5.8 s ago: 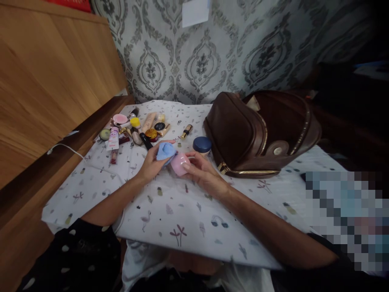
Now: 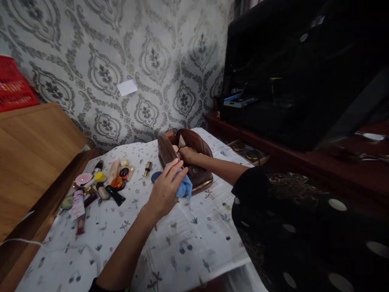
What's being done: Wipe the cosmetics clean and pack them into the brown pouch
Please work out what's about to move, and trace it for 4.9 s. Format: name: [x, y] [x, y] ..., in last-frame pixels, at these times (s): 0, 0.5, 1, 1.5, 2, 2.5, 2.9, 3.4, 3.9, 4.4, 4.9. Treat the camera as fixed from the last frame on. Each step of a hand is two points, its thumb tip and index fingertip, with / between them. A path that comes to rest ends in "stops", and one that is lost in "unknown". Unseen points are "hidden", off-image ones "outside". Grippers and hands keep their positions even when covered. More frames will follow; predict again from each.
light blue cloth: [184, 187] [183, 187] [152, 208] [136, 208] [135, 208] [127, 195] [127, 172] [131, 170] [133, 173] [131, 165] [136, 174]
square gold compact: [126, 173] [126, 173] [126, 173] [126, 173] [126, 173] [126, 173] hidden hidden hidden [133, 175] [141, 177]
left hand: [170, 188]/[189, 170] [171, 189]/[188, 171] [146, 207]/[156, 196] [130, 213]/[139, 197] [132, 211]/[141, 197] [119, 200]/[126, 186] [128, 176]/[121, 169] [132, 174]/[124, 170] [134, 176]/[128, 167] [131, 167]/[131, 167] [139, 174]/[136, 174]
right hand: [176, 160]/[179, 156] [180, 156]/[181, 152] [181, 154]/[184, 159] [181, 150]/[180, 151] [143, 185]/[138, 185] [146, 198]/[143, 198] [147, 201]/[143, 200] stops

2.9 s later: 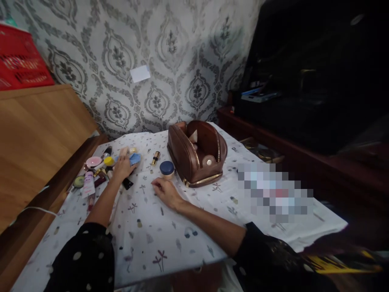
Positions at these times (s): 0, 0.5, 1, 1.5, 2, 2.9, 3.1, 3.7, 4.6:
light blue cloth: [135, 159] [138, 158] [140, 160] [139, 153] [144, 162] [141, 168] [141, 172] [140, 176] [142, 178]
square gold compact: hidden hidden hidden [141, 163] [149, 165] [148, 175] [149, 177] [150, 184] [149, 187]
left hand: [136, 163]/[129, 156] [139, 162]/[132, 157] [141, 163]/[136, 154] [139, 154]/[139, 155] [147, 161]/[144, 161] [143, 169]/[141, 170] [142, 172]/[140, 171] [143, 176]/[140, 180] [143, 178]/[145, 177]
right hand: [154, 187]/[150, 186] [154, 188]/[149, 187] [155, 189]/[150, 188] [155, 188]/[149, 187] [155, 188]/[149, 187] [155, 187]/[151, 184] [155, 188]/[151, 183] [149, 191]/[151, 180] [151, 195]/[151, 184]

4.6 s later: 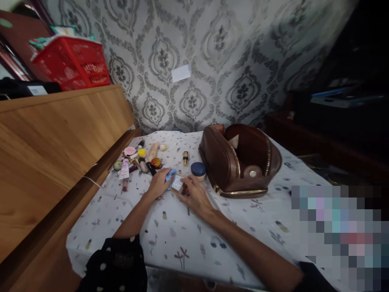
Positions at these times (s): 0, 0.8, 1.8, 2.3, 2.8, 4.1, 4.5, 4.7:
light blue cloth: [171, 174] [158, 169] hidden hidden hidden [159, 181] [163, 192] [162, 196]
square gold compact: [177, 184] [178, 181] [180, 180] [180, 179] [180, 179] [180, 178] [179, 175] [178, 175]
dark bottle with silver cap: [141, 144] [141, 144] [141, 144] [141, 144] [151, 143] [166, 170] [165, 176] [170, 192]
left hand: [173, 175]/[174, 174] [157, 171]/[157, 165] unknown
right hand: [179, 193]/[179, 182] [183, 191]/[183, 180] [185, 192]/[184, 183] [185, 192]/[183, 185] [185, 190]/[183, 186] [184, 188]/[183, 185] [188, 186]/[183, 177] [184, 185]/[182, 181]

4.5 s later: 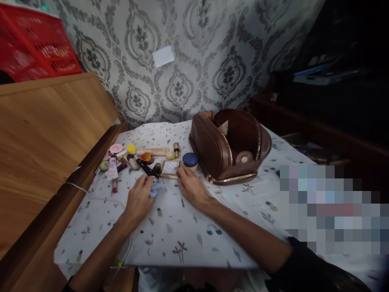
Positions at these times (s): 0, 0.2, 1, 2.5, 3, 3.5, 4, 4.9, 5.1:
light blue cloth: [156, 188] [154, 193] [152, 182] [166, 188] [170, 185] [165, 186] [159, 186] [169, 185] [166, 187]
dark bottle with silver cap: [156, 172] [163, 188] [165, 186] [177, 179] [179, 178] [176, 178] [174, 178] [179, 174] [177, 173]
left hand: [152, 189]/[156, 183] [158, 188]/[160, 184] [156, 174]/[155, 175] [169, 186]/[168, 173] [174, 189]/[171, 176] [168, 190]/[166, 183] [163, 184]/[162, 185] [172, 190]/[171, 183] [172, 191]/[170, 186]
right hand: [181, 179]/[175, 170] [176, 179]/[174, 174] [169, 194]/[170, 186] [173, 178]/[183, 185] [172, 180]/[172, 179] [178, 171]/[179, 172] [180, 169]/[187, 174] [187, 162]/[192, 170] [185, 164]/[187, 170]

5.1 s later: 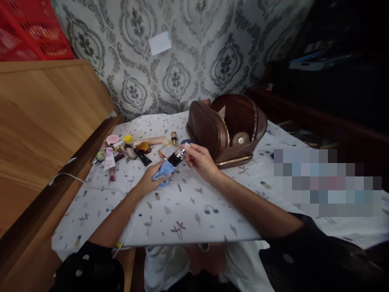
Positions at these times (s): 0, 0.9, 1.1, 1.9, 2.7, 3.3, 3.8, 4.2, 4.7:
light blue cloth: [164, 172] [155, 166] [152, 166] [156, 173] [156, 173] [154, 172] stops
dark bottle with silver cap: [176, 158] [177, 169] [175, 173] [176, 177] [171, 172] [169, 170] [169, 168] [166, 171] [169, 176]
left hand: [170, 174]/[168, 171] [159, 161]/[161, 167] [156, 161]/[164, 159] [162, 166]/[166, 166] [163, 173]/[167, 164] [163, 169]/[163, 165] [163, 168]/[164, 164] [159, 169]/[160, 171] [163, 164]/[161, 172]
right hand: [183, 145]/[185, 153] [169, 167]/[169, 163] [166, 176]/[168, 175] [166, 183]/[173, 182] [165, 180]/[165, 175] [165, 178]/[164, 170] [165, 176]/[169, 169] [165, 173]/[165, 177] [163, 181]/[163, 180]

